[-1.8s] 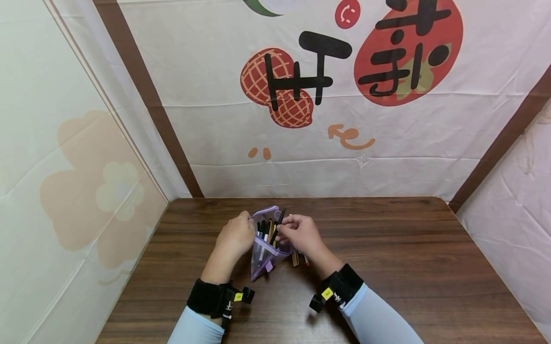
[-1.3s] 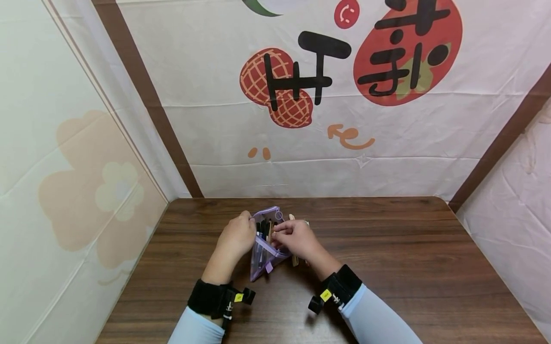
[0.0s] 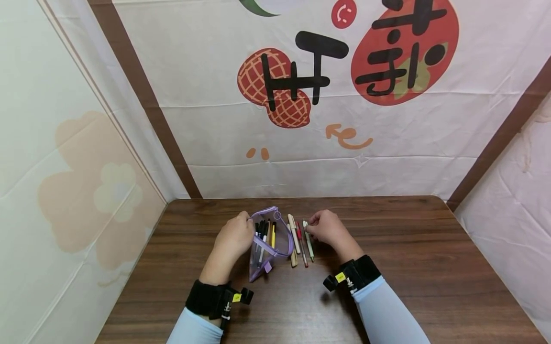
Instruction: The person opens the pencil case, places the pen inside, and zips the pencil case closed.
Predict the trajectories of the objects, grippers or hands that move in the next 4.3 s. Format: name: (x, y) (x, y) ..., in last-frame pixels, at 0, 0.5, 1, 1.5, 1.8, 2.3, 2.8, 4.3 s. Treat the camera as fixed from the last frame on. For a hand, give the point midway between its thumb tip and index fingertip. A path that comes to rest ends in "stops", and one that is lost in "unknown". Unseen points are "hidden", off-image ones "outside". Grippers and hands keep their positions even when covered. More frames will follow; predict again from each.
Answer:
pale green pen: (308, 241) (309, 241) (309, 240) (311, 239) (312, 240) (306, 226) (297, 217) (270, 240)
right hand: (296, 227) (296, 236) (298, 236) (299, 236) (300, 235) (294, 220) (287, 213) (265, 234)

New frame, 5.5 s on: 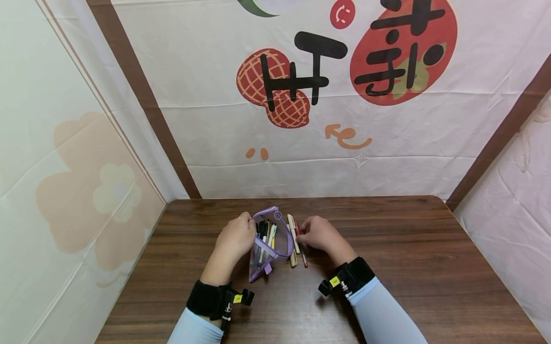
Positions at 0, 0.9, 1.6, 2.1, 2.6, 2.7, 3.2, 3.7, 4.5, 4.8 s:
red pen: (301, 245) (307, 242) (308, 238) (304, 225) (299, 215) (297, 215) (276, 229) (267, 239) stops
right hand: (288, 234) (291, 234) (294, 232) (292, 217) (290, 208) (287, 209) (267, 224) (259, 234) (282, 224) (284, 228)

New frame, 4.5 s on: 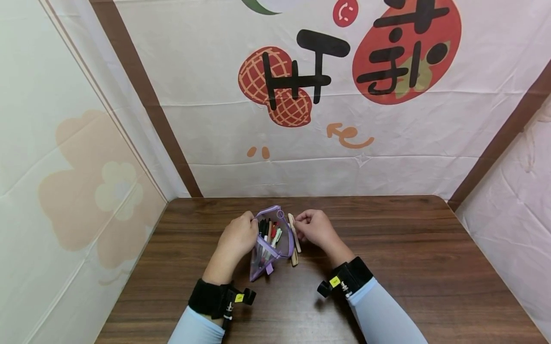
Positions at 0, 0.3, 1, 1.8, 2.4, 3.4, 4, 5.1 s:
cream pen: (294, 233) (295, 233) (296, 234) (304, 232) (304, 227) (287, 219) (270, 227) (269, 236)
right hand: (283, 223) (285, 227) (284, 232) (292, 233) (293, 227) (277, 218) (260, 232) (281, 228)

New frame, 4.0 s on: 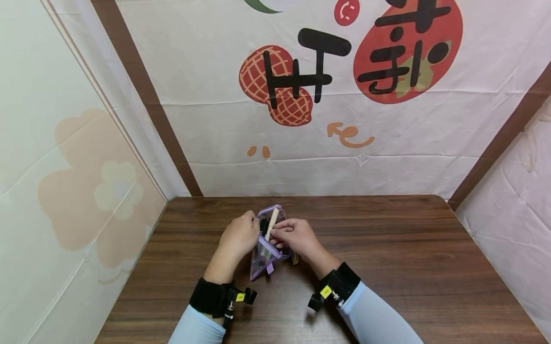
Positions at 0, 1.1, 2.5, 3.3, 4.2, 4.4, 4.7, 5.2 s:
tan pen: (295, 259) (295, 259) (295, 245) (308, 239) (300, 216) (290, 219) (280, 226) (275, 229)
right hand: (260, 232) (281, 227) (282, 233) (293, 235) (290, 209) (282, 212) (270, 223) (263, 232)

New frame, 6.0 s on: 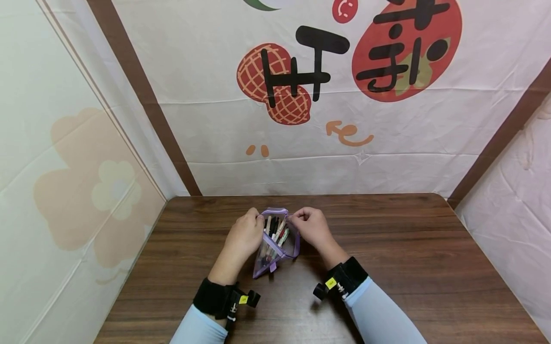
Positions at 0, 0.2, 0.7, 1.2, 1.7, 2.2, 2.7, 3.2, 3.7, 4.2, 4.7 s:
purple mesh pencil case: (275, 243) (275, 243) (276, 243) (285, 243) (302, 243) stops
left hand: (250, 219) (250, 219) (251, 219) (263, 226) (277, 226) (276, 206) (278, 203) (277, 205) (276, 205) (277, 203) (273, 206)
right hand: (279, 220) (285, 223) (284, 231) (285, 218) (288, 217) (287, 218) (283, 217) (270, 203) (268, 205) (269, 208) (272, 203)

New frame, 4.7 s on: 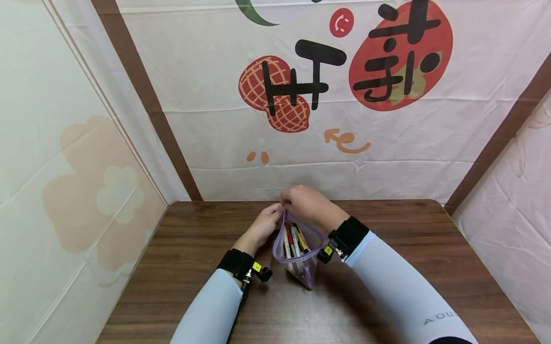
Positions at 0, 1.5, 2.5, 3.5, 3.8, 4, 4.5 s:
purple mesh pencil case: (297, 247) (295, 245) (290, 243) (287, 241) (286, 241) (287, 241) (292, 242)
left hand: (273, 211) (271, 206) (267, 203) (264, 201) (264, 200) (265, 200) (275, 200)
right hand: (272, 207) (277, 225) (283, 242) (291, 264) (295, 268) (296, 269) (301, 271)

